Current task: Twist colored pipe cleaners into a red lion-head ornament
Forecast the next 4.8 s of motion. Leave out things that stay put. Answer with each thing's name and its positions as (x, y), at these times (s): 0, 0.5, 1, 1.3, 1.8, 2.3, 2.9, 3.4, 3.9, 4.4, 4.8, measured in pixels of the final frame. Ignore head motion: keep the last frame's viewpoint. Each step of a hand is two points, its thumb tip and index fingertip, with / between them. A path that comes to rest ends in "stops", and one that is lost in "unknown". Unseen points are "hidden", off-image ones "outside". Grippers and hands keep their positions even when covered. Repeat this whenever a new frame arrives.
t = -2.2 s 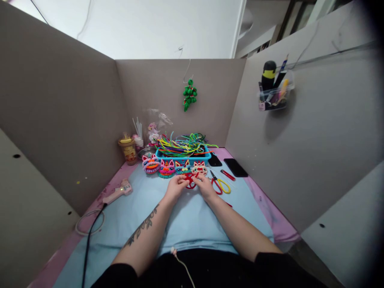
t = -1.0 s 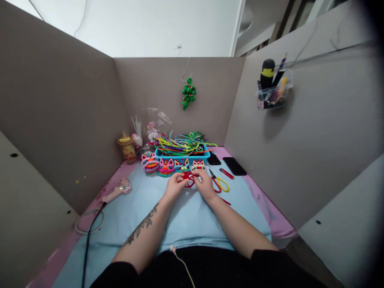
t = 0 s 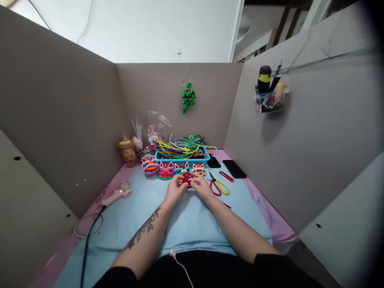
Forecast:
right hand: (190, 182)/(190, 185) (192, 181)/(190, 179) (195, 185)/(187, 178) (193, 184)/(186, 178) (191, 183)/(187, 179) (190, 184)/(187, 182) (192, 182)/(188, 181) (191, 183)/(188, 183) (192, 183)/(188, 183) (191, 182)/(190, 183) (194, 178)/(194, 178)

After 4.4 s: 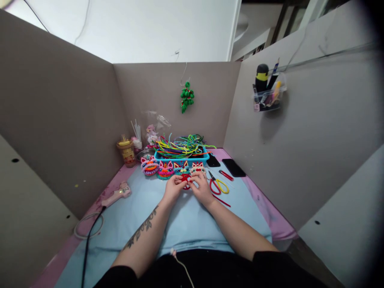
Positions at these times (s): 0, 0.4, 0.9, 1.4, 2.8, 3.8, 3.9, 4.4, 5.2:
left hand: (189, 182)/(183, 179) (191, 185)/(186, 181) (188, 182)/(185, 180) (187, 183)/(185, 180) (187, 180)/(186, 184) (186, 178)/(183, 184) (185, 178)/(183, 184) (186, 177)/(184, 183) (190, 182)/(189, 186)

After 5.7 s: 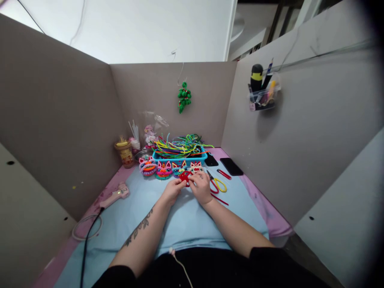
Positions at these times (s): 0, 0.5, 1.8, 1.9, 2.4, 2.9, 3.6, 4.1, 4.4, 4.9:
left hand: (187, 181)/(187, 185) (188, 182)/(184, 185) (183, 178)/(179, 175) (185, 180)/(182, 175) (185, 180)/(183, 176) (186, 182)/(185, 181) stops

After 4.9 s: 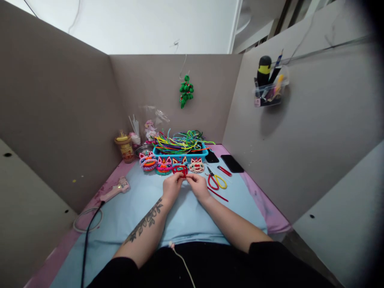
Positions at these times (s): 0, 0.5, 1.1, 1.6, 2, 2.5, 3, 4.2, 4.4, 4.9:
red pipe-cleaner ornament frame: (181, 172) (186, 178) (184, 180) (184, 178) (184, 178) (184, 178) (186, 180) (183, 171) stops

